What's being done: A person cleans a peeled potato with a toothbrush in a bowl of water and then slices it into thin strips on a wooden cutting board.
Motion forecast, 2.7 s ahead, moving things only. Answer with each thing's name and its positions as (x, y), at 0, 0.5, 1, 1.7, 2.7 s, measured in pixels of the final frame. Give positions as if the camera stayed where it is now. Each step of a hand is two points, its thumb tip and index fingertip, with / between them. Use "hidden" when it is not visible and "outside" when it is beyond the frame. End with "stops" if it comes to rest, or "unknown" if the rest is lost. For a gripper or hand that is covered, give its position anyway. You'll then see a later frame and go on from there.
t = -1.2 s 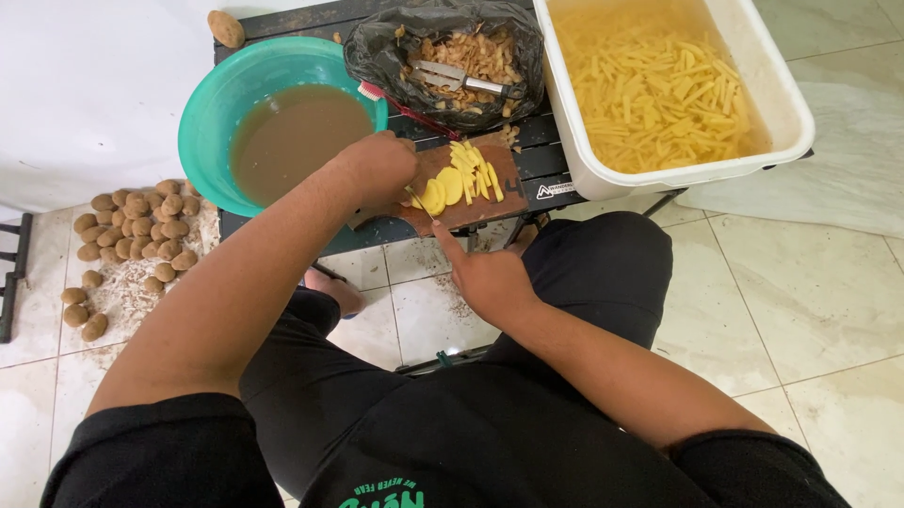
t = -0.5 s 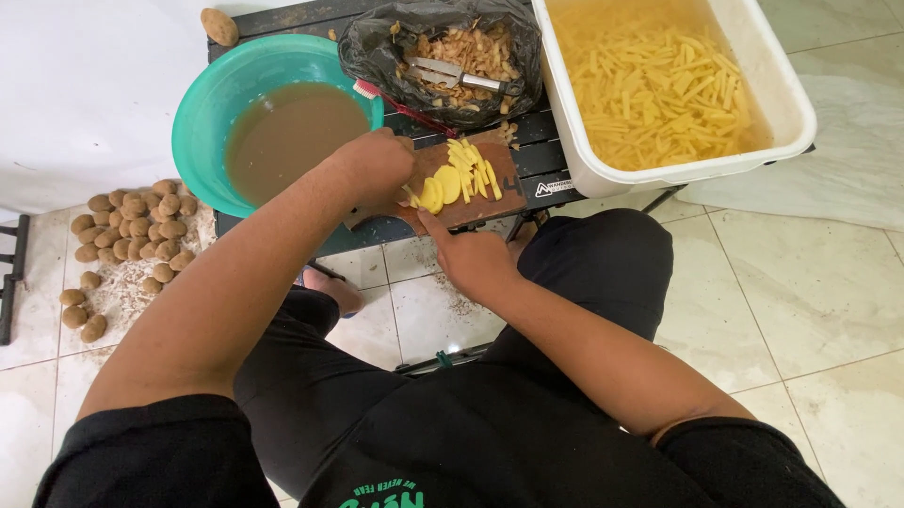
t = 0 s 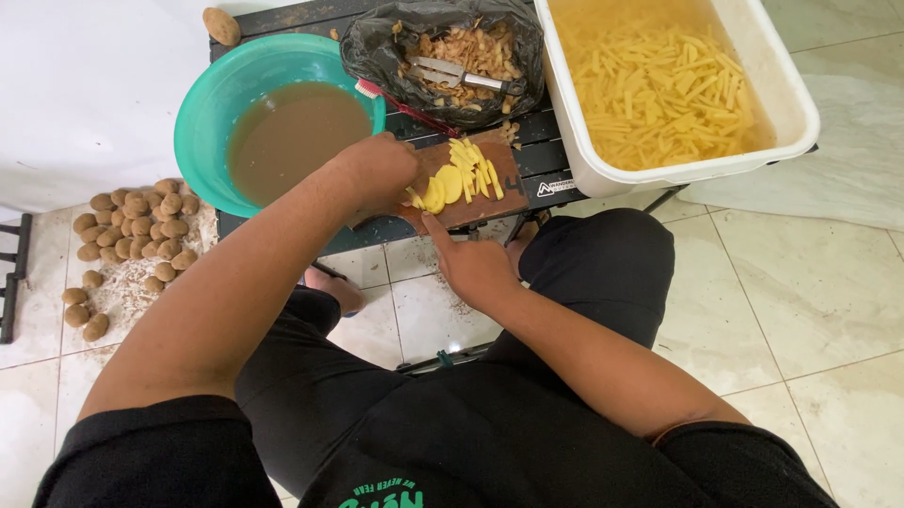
small knife with orange handle: (424, 212) (447, 217) (457, 207) (441, 220) (426, 215)
left hand: (407, 205)/(400, 187) (405, 202)/(419, 180) (420, 209)/(411, 189) (409, 208)/(401, 189) (409, 204)/(403, 191)
right hand: (444, 251)/(429, 212) (459, 248)/(451, 206) (464, 230)/(459, 192) (451, 248)/(440, 207) (434, 261)/(431, 214)

